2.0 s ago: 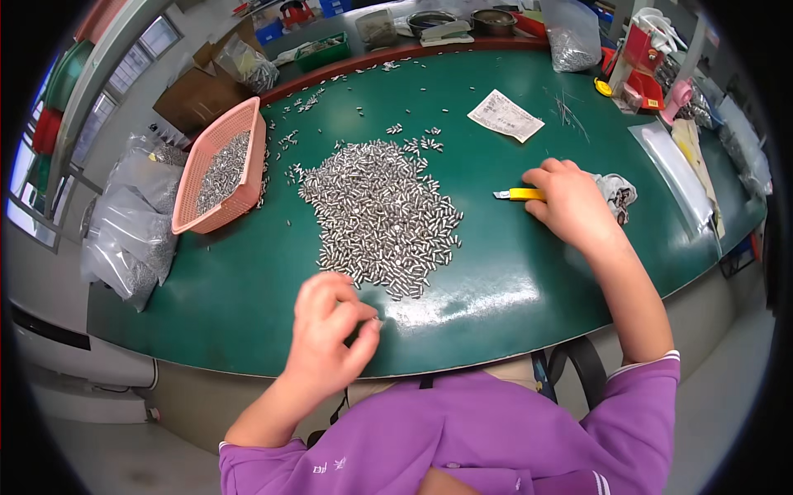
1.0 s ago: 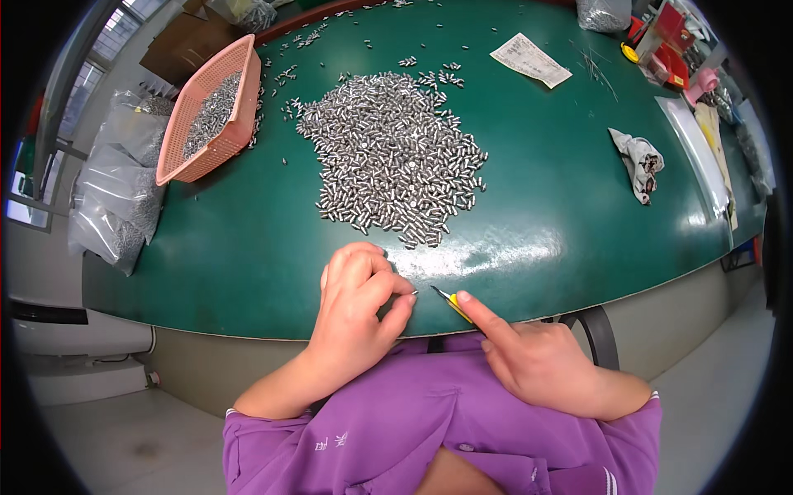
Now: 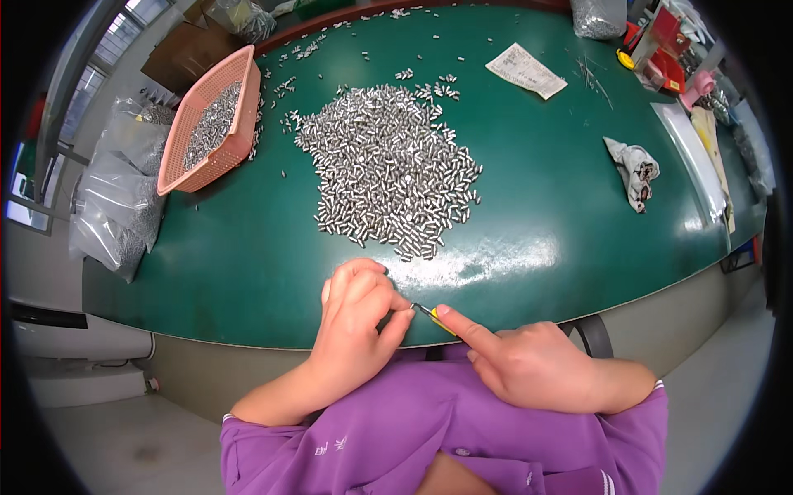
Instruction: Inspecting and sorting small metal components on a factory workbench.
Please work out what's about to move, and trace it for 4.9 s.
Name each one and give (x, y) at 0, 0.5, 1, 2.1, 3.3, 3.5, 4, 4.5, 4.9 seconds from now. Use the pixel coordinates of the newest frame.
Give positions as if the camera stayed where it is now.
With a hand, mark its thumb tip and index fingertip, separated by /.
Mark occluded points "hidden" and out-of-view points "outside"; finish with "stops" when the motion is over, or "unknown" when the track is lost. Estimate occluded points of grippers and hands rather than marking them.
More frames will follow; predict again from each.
yellow utility knife: (450, 325) (543, 128) (529, 117) stops
handful of small metal pins: (411, 306) (397, 214) (411, 196) (435, 210) (438, 219) (434, 215) stops
left hand: (403, 315)/(401, 310) (391, 215)/(401, 199) (407, 190)/(422, 180) (430, 208)/(438, 211) (439, 221)/(444, 215) (428, 209)/(444, 214) (437, 220)/(446, 218) (435, 212)/(443, 217) (428, 206)/(440, 215)
right hand: (482, 358)/(452, 305) (547, 173)/(536, 141) (490, 177)/(493, 169) (482, 185)/(478, 175) (454, 218)/(450, 207) (487, 188)/(482, 178) (474, 210)/(471, 197) (469, 188)/(470, 179) (489, 184)/(483, 176)

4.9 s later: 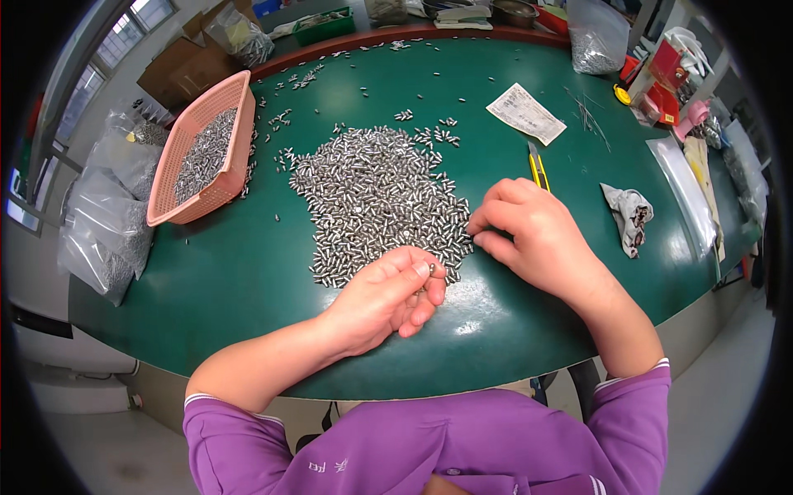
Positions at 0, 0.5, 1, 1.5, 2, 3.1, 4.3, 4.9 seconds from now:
left hand: (427, 261)/(438, 269) (431, 275)/(445, 265) (430, 268)/(441, 271) (432, 271)/(444, 264) (421, 259)/(440, 272) (440, 277)/(446, 279) (429, 271)/(444, 275) (430, 268)/(444, 277)
right hand: (488, 237)/(483, 229) (470, 246)/(471, 238) (479, 245)/(477, 236) (464, 260)/(461, 251) (477, 256)/(473, 247) (452, 278)/(449, 267) (470, 255)/(470, 246) (479, 238)/(478, 230)

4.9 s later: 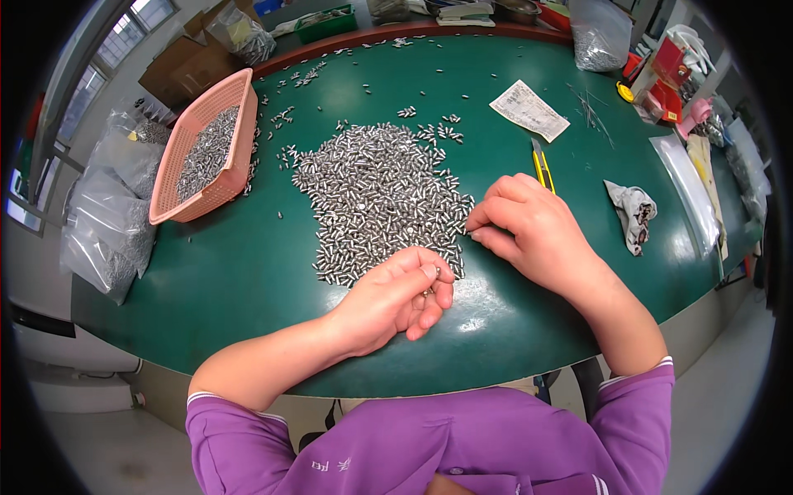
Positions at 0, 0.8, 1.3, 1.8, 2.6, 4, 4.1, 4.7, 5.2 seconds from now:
left hand: (434, 265)/(448, 274) (441, 272)/(450, 267) (429, 264)/(445, 267) (441, 267)/(451, 276) (433, 269)/(451, 270) (424, 258)/(445, 272) (424, 255)/(447, 270) (440, 269)/(447, 264) (422, 252)/(446, 265)
right hand: (483, 235)/(482, 226) (454, 271)/(453, 262) (477, 256)/(473, 246) (456, 276)/(457, 261) (480, 245)/(483, 237) (468, 252)/(463, 243) (469, 256)/(464, 245) (450, 276)/(447, 263) (485, 232)/(485, 222)

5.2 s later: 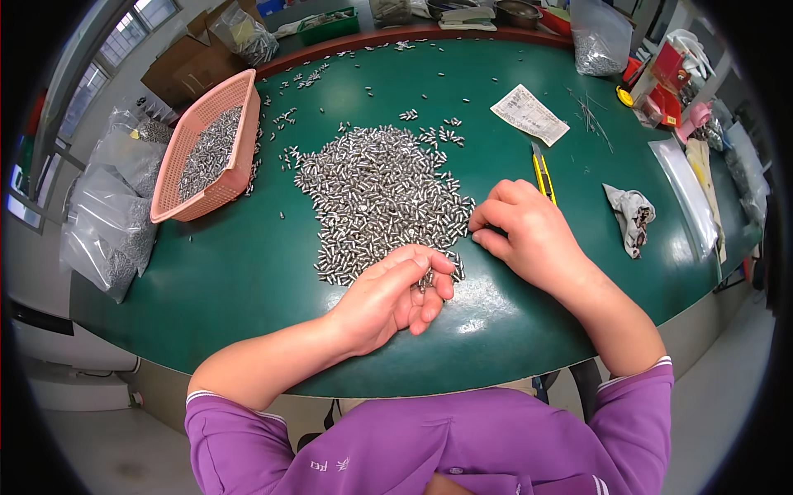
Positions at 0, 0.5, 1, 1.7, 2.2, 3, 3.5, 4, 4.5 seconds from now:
left hand: (422, 254)/(446, 267) (437, 267)/(446, 258) (421, 254)/(443, 265) (440, 271)/(447, 269) (428, 258)/(445, 269) (440, 269)/(448, 259) (427, 256)/(448, 267) (437, 265)/(446, 262) (423, 253)/(444, 263)
right hand: (484, 234)/(484, 225) (454, 269)/(451, 257) (500, 220)/(497, 208) (455, 280)/(452, 267) (482, 245)/(479, 235) (455, 269)/(453, 257) (469, 245)/(464, 235) (459, 263)/(460, 253) (471, 261)/(464, 251)

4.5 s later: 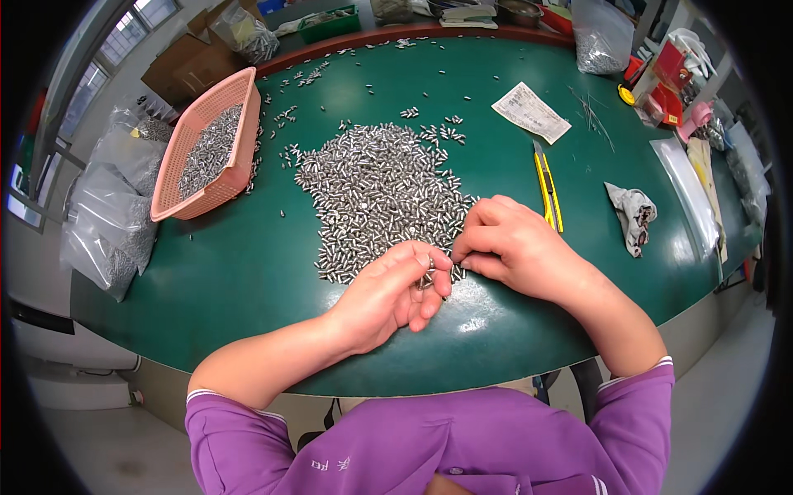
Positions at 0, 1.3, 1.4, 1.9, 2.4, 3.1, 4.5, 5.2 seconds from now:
left hand: (424, 251)/(445, 261) (431, 265)/(446, 267) (434, 265)/(447, 267) (440, 269)/(444, 270) (429, 257)/(442, 266) (435, 261)/(442, 270) (441, 259)/(451, 267) (432, 259)/(452, 263)
right hand: (472, 260)/(465, 250) (472, 255)/(470, 247) (469, 254)/(470, 246) (457, 264)/(456, 254) (463, 259)/(461, 249) (471, 236)/(467, 227) (472, 260)/(469, 249) (472, 268)/(471, 257)

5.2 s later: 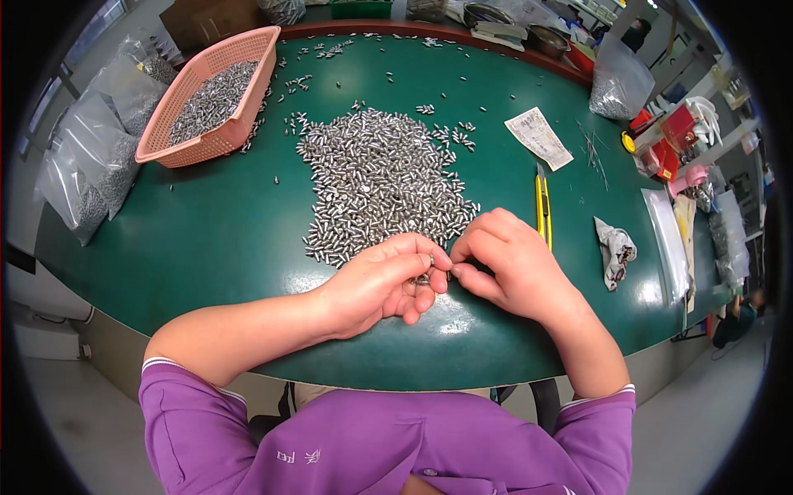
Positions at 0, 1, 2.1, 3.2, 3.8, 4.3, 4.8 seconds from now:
left hand: (426, 256)/(445, 263) (434, 265)/(444, 265) (433, 261)/(444, 264) (429, 249)/(444, 265) (440, 266)/(446, 266) stops
right hand: (462, 271)/(463, 260) (459, 266)/(458, 255) (457, 262)/(463, 251) (452, 281)/(453, 267) (452, 266)/(455, 254) (475, 238)/(471, 218) (482, 232)/(481, 214)

